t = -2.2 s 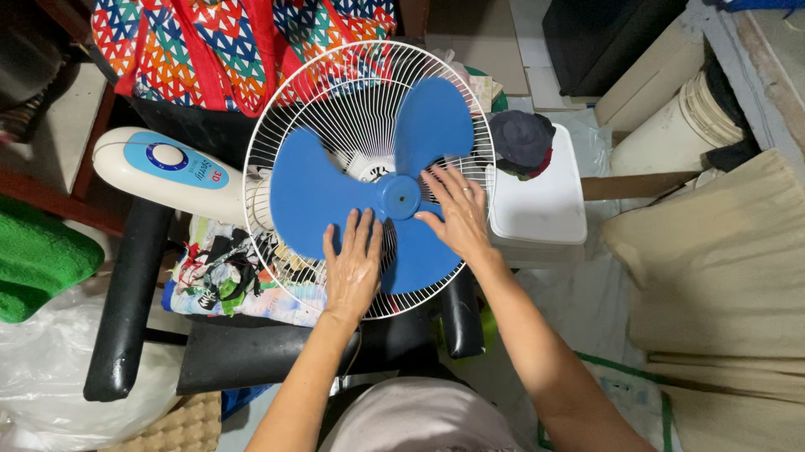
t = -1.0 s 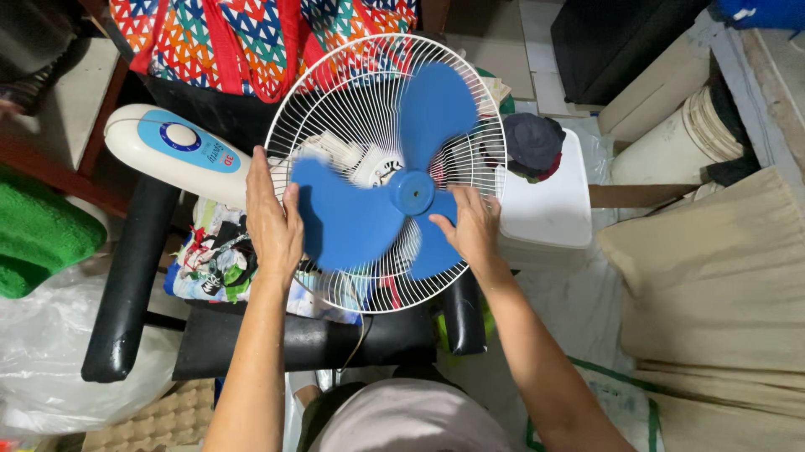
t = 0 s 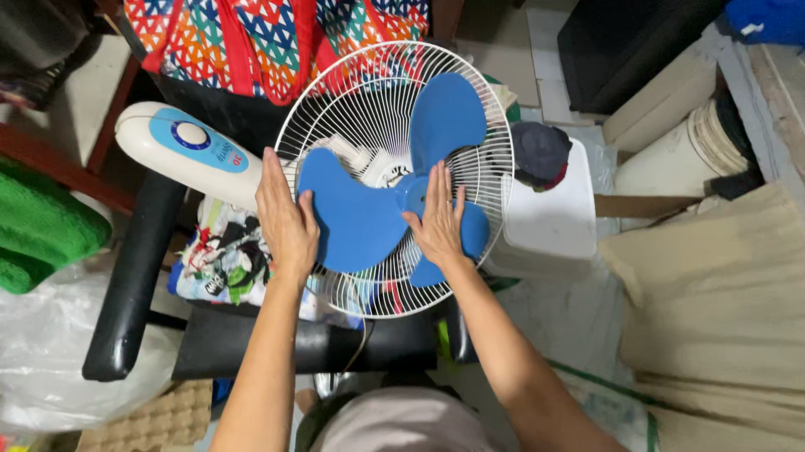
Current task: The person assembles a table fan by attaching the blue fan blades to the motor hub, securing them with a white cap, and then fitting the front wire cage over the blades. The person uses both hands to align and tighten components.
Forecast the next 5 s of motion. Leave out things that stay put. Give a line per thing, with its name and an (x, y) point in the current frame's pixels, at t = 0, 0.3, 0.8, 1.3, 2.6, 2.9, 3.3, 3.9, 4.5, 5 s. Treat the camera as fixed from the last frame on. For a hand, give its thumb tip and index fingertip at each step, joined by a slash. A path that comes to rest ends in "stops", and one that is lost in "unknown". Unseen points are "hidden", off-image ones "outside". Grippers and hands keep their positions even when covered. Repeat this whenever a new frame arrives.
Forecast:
left hand: (306, 195)/(268, 153) (307, 187)/(262, 153) (319, 188)/(298, 160) (312, 182)/(296, 157) (316, 186)/(298, 164) (313, 184)/(296, 162) (311, 183)/(295, 161) (321, 252)/(309, 172) (372, 297)/(370, 244) (380, 224)/(365, 182)
right hand: (400, 210)/(438, 166) (419, 224)/(442, 175) (416, 226)/(438, 178) (417, 231)/(426, 176) (409, 230)/(431, 173) (410, 232)/(434, 178) (403, 228)/(435, 180) (421, 213)/(429, 190) (424, 211)/(459, 160) (419, 216)/(435, 175)

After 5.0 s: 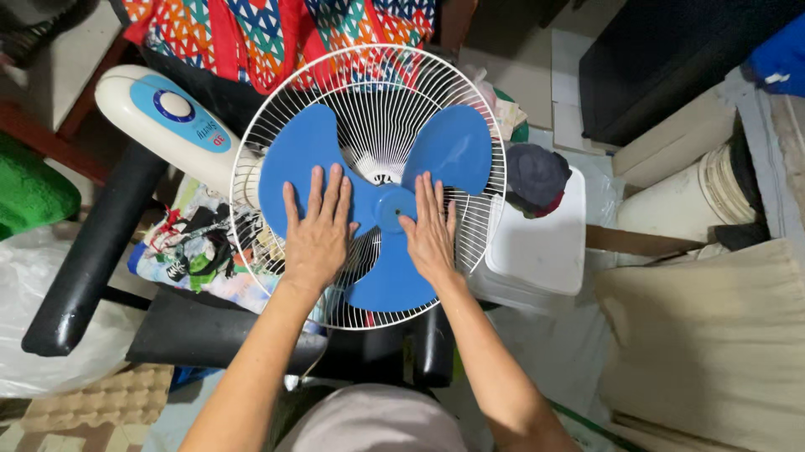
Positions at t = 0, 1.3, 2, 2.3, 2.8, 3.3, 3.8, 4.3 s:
blue three-blade fan propeller: (395, 210) (418, 249) (417, 247) (418, 246) (416, 238) (421, 244) (416, 234) (406, 217)
left hand: (354, 220)/(343, 174) (383, 241)/(390, 211) (380, 211)/(394, 204) (386, 209)/(391, 201) (370, 193)/(381, 175) (369, 187)/(371, 181) (375, 179)/(369, 178) (379, 193)/(381, 183)
right hand: (399, 217)/(420, 177) (429, 265)/(432, 236) (429, 267)/(436, 234) (430, 264)/(436, 234) (427, 257)/(431, 227) (431, 260)/(435, 228) (426, 249)/(426, 221) (418, 235)/(421, 204)

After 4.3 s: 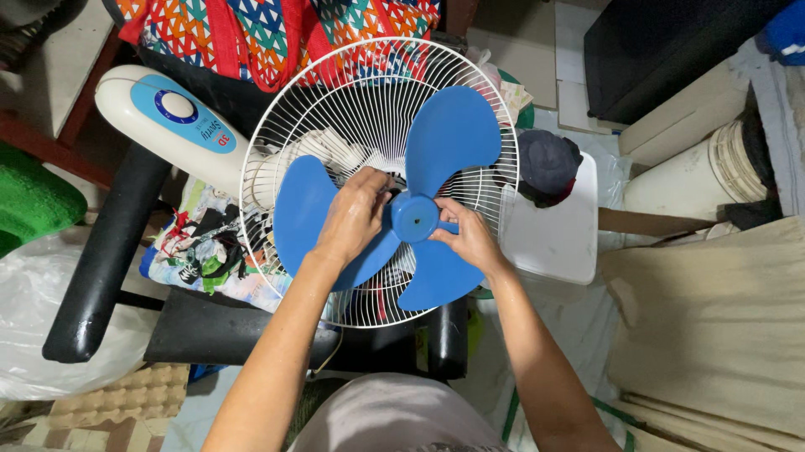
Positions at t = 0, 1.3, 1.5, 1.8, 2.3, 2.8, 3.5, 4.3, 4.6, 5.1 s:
blue three-blade fan propeller: (414, 218) (409, 211) (409, 210) (410, 211) (408, 210) (408, 211) (409, 203) (430, 209) (434, 193) (434, 193)
left hand: (387, 196)/(389, 186) (402, 202)/(393, 184) (400, 202)/(392, 184) (402, 200)/(394, 181) (411, 193)/(402, 164) (405, 195)/(392, 164) (390, 204)/(389, 158) (386, 279)/(398, 268) (386, 314)/(404, 308) outside
right hand: (426, 236)/(429, 205) (423, 225)/(427, 192) (422, 225)/(427, 192) (423, 226)/(427, 193) (423, 227)/(427, 193) (421, 237)/(425, 196) (419, 213)/(433, 185) (414, 248)/(427, 229) (411, 304)/(421, 283) outside

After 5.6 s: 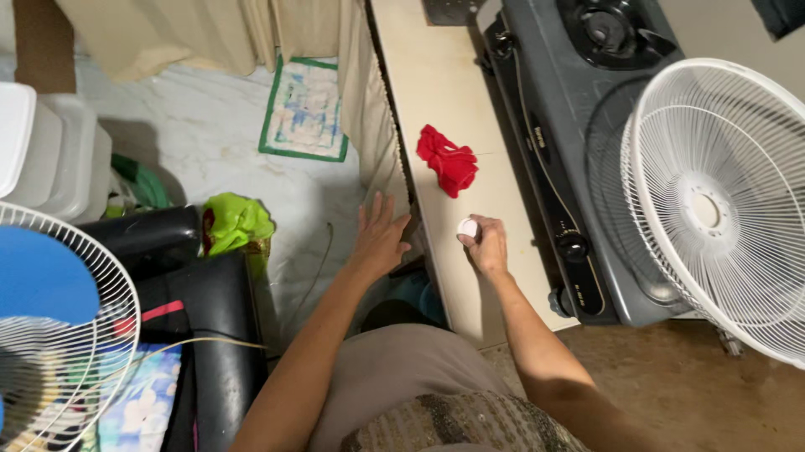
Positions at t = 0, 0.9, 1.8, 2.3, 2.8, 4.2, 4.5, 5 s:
round white cap: (468, 229) outside outside outside outside outside outside outside
red cloth: (447, 161) (447, 161) hidden hidden hidden outside outside outside
left hand: (405, 250)/(406, 216) (88, 294)/(106, 266) outside outside outside outside outside outside
right hand: (459, 236)/(473, 216) (147, 290)/(130, 196) outside outside outside outside outside outside

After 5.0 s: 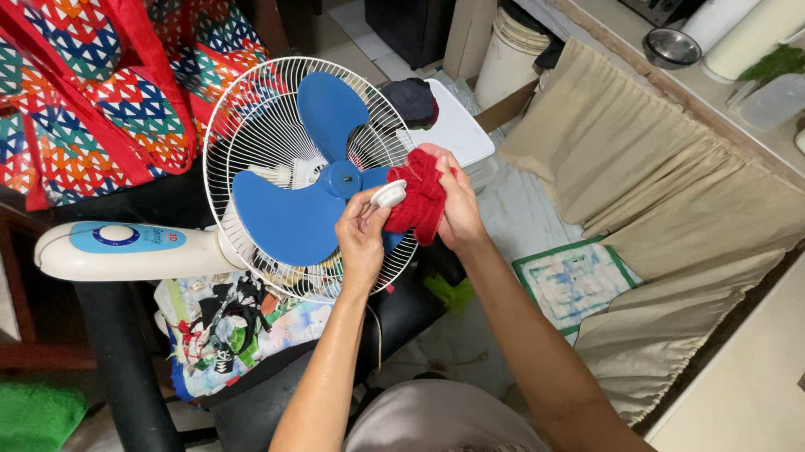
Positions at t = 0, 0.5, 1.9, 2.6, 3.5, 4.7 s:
round white cap: (389, 195) (375, 200) (404, 209) (570, 306) (578, 324) (345, 177)
red cloth: (419, 196) (398, 206) (427, 198) (638, 359) outside hidden
left hand: (388, 206)/(387, 190) (377, 210)/(379, 192) (401, 212)/(406, 207) (565, 301)/(568, 304) (577, 324)/(578, 325) (292, 228)/(279, 203)
right hand: (446, 157)/(424, 149) (386, 192)/(394, 172) (415, 191)/(414, 173) (643, 339)/(659, 339) (610, 336)/(618, 321) (348, 190)/(348, 165)

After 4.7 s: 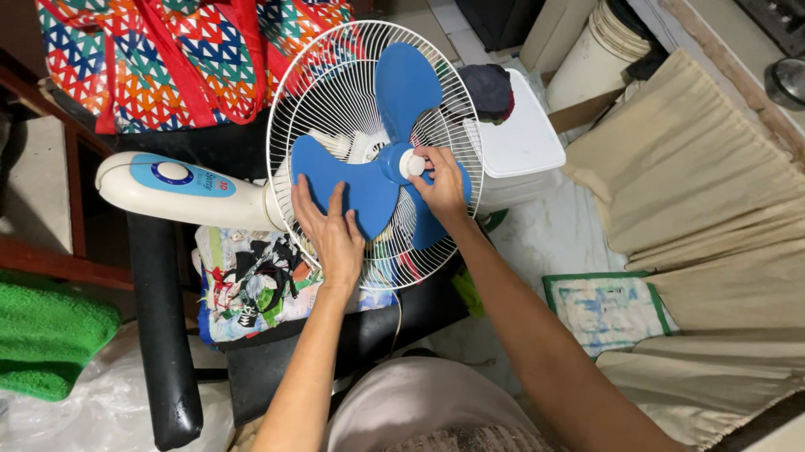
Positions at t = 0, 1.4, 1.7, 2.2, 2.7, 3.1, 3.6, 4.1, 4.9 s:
right hand: (410, 178)/(417, 153) (404, 166)/(418, 154) (406, 174)/(421, 143) (408, 164)/(421, 148) (422, 182)/(408, 188) (421, 174)/(409, 175) (406, 168)/(419, 161) stops

